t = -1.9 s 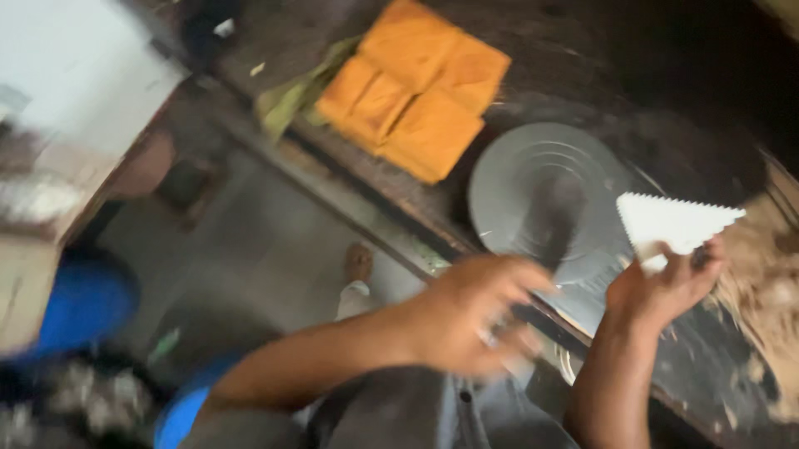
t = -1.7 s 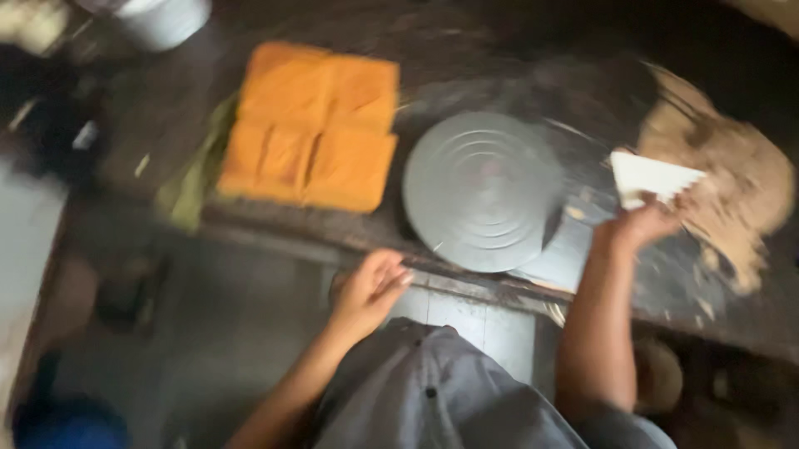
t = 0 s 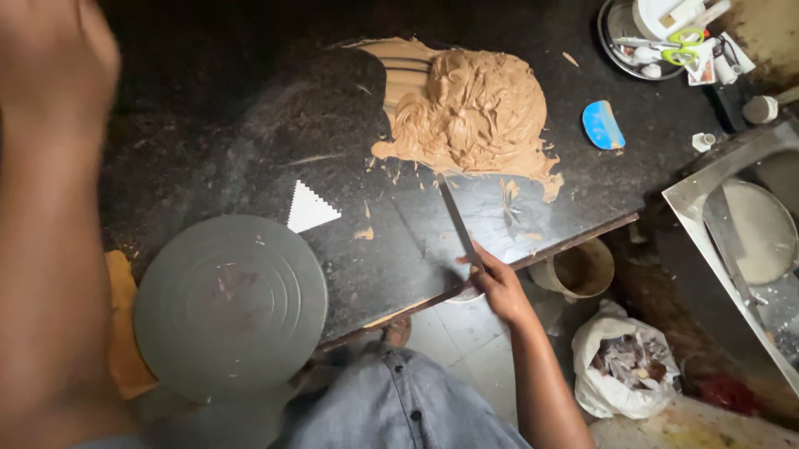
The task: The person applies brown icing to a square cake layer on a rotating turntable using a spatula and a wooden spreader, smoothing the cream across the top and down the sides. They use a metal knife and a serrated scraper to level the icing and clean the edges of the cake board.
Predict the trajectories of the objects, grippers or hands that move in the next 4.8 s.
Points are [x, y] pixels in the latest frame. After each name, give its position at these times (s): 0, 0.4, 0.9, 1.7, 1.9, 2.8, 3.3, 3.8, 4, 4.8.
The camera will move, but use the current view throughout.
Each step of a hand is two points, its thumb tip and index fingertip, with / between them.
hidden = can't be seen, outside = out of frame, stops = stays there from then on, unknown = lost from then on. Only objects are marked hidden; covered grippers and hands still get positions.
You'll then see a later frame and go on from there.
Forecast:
metal icing spatula: [459, 227] [449, 195] [312, 305] [383, 301] [360, 302] [313, 291] [274, 289] [350, 330] [417, 262] [295, 254]
square gold cake board: hidden [205, 329] [229, 347] [253, 317] [242, 307] [235, 345] [61, 396] [203, 342] [244, 320] [244, 328]
round grey turntable: [231, 307] [231, 307] [231, 307] [269, 299] [261, 293] [254, 308] stops
left hand: [74, 37]/outside [205, 380]/[208, 381] [248, 400]/[218, 383] [245, 310]/[173, 242] [217, 306]/[168, 259] [222, 356]/[190, 335] outside [146, 369]/[135, 357] [199, 325]/[178, 306] [221, 352]/[190, 322]
right hand: [471, 269]/[461, 256] [464, 210]/[457, 189] [366, 327]/[335, 304] [393, 326]/[387, 291] [367, 325]/[359, 293] [326, 306]/[317, 275] [323, 323]/[302, 298] [393, 352]/[377, 323] [439, 317]/[435, 285] [325, 290]/[315, 262]

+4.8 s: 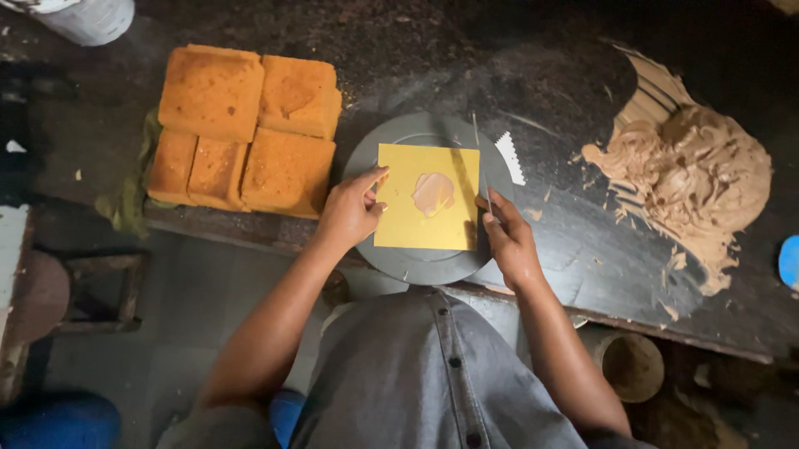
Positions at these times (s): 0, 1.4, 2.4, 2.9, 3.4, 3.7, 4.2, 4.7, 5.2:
metal icing spatula: [483, 177] [518, 221] [556, 196] [536, 173] [531, 163] [582, 174] [581, 183] [609, 183] [587, 170]
square gold cake board: [427, 197] [416, 176] [445, 193] [459, 196] [456, 199] [449, 195] [434, 208] [412, 180] [412, 180]
round grey turntable: [427, 198] [427, 198] [444, 193] [451, 194] [449, 195] [445, 191] [428, 193] [410, 194] [410, 194]
square orange sponge cake layer: [211, 95] [357, 139] [446, 192] [459, 192] [453, 191] [453, 187] [433, 199] [413, 176] [413, 176]
left hand: [382, 205]/[384, 167] [350, 192]/[376, 107] [395, 232]/[378, 163] [404, 229]/[411, 189] [407, 231]/[409, 198] [409, 203]/[409, 177] [475, 154]/[464, 139] [393, 258]/[387, 261] [379, 309]/[395, 275]
right hand: [486, 218]/[488, 194] [506, 225]/[529, 205] [519, 245]/[527, 235] [495, 218]/[513, 226] [498, 211]/[508, 209] [543, 225]/[548, 203] [550, 223]/[550, 207] [576, 227]/[576, 212] [571, 225]/[573, 204]

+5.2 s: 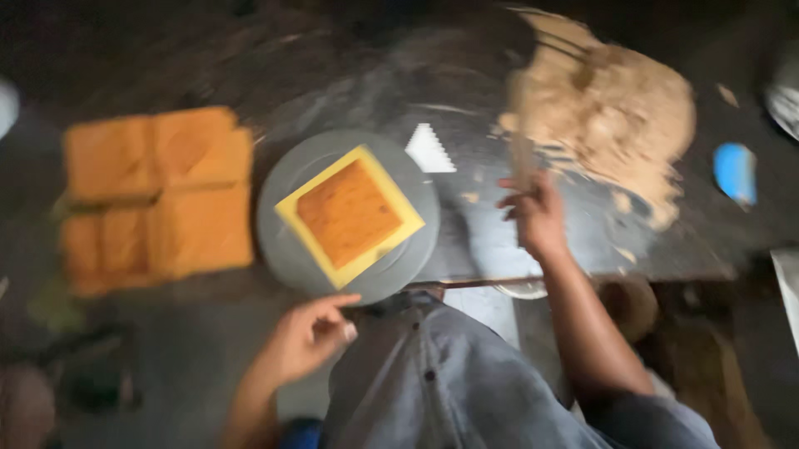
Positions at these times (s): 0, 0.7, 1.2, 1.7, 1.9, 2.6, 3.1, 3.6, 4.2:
metal icing spatula: [522, 137] [634, 200] [605, 191] [583, 182] [609, 186] [545, 187] [564, 253] [596, 242] [528, 273]
round grey turntable: [348, 218] [355, 198] [368, 195] stops
left hand: [348, 343]/[356, 302] [373, 285]/[386, 280] [386, 267]/[397, 267] [445, 293]/[439, 272] [422, 294]/[422, 275] [436, 286]/[440, 272] [446, 275]/[444, 258] [438, 288]/[438, 269] [442, 288]/[441, 271]
right hand: [522, 196]/[519, 175] [632, 210]/[638, 196] [612, 194]/[598, 186] [610, 219]/[603, 197] [625, 226]/[622, 196] [550, 212]/[555, 185] [575, 273]/[567, 253] [603, 278]/[609, 247] [542, 288]/[533, 271]

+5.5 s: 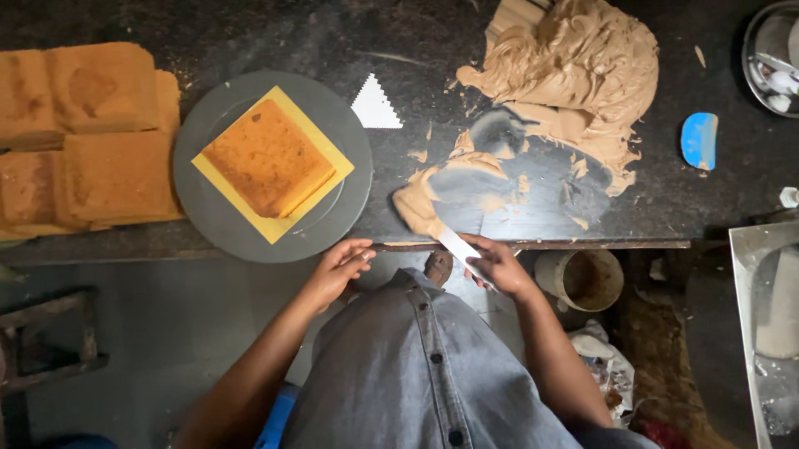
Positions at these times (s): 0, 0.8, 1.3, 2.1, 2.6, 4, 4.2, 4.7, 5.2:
metal icing spatula: [454, 244] [504, 217] [437, 226] [511, 219] [452, 224] [420, 246] [428, 261] [317, 151] [270, 173]
left hand: [367, 255]/[372, 244] [339, 264]/[346, 255] [320, 274]/[328, 263] [338, 277]/[345, 266] [346, 280]/[352, 268] [342, 277]/[348, 266] [321, 279]/[326, 267] [205, 240]/[194, 233] [237, 223]/[180, 181]
right hand: [470, 260]/[459, 235] [513, 262]/[520, 228] [445, 253]/[447, 225] [517, 257]/[523, 229] [467, 254]/[466, 225] [441, 264]/[436, 239] [453, 280]/[440, 256] [382, 214]/[364, 180] [330, 229]/[291, 183]

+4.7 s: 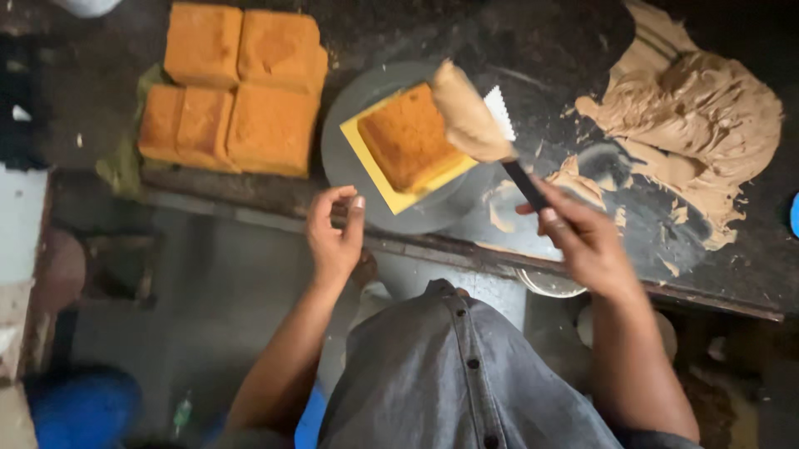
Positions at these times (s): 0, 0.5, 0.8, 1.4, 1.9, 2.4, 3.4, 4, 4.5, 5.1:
metal icing spatula: [497, 147] [442, 156] [473, 151] [462, 178] [490, 160] [470, 190] [490, 179] [462, 196] [489, 179] [454, 185]
square gold cake board: [409, 142] [421, 154] [413, 152] [421, 157] [418, 153] [427, 154] [420, 155] [430, 156] [418, 154] [427, 155]
round grey turntable: [409, 147] [419, 156] stops
left hand: [358, 202]/[351, 193] [394, 194]/[361, 144] [387, 185]/[358, 145] [400, 196]/[355, 151] [387, 206]/[352, 148] [423, 203]/[366, 131] [404, 217]/[363, 156] [432, 201]/[377, 144] [411, 209]/[352, 142] [430, 208]/[373, 139]
right hand: [542, 217]/[534, 183] [486, 219]/[463, 170] [503, 205]/[495, 163] [510, 207]/[492, 179] [525, 207]/[521, 172] [506, 230]/[498, 200] [523, 224]/[519, 191] [501, 239]/[489, 206] [522, 229]/[520, 195] [492, 234]/[483, 202]

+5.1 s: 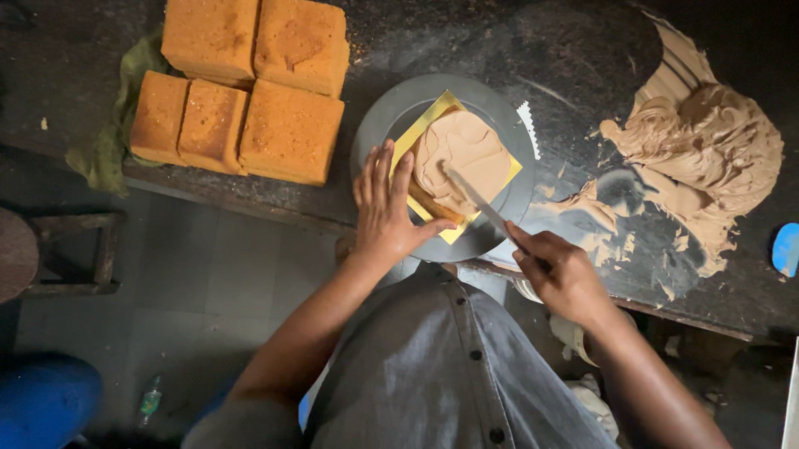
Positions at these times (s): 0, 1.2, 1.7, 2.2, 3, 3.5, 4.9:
metal icing spatula: [481, 205] [481, 206] [538, 148] [516, 197] [491, 200] [510, 191] [473, 220]
left hand: [453, 226]/[405, 153] [452, 223]/[394, 146] [456, 239]/[410, 175] [423, 227]/[375, 131] [452, 220]/[394, 153] [425, 226]/[369, 141] [442, 222]/[388, 158]
right hand: [517, 258]/[510, 225] [518, 253]/[508, 221] [557, 203]/[560, 177] [543, 250]/[543, 217] [533, 230]/[524, 203] [535, 241]/[535, 208] [505, 266]/[498, 230]

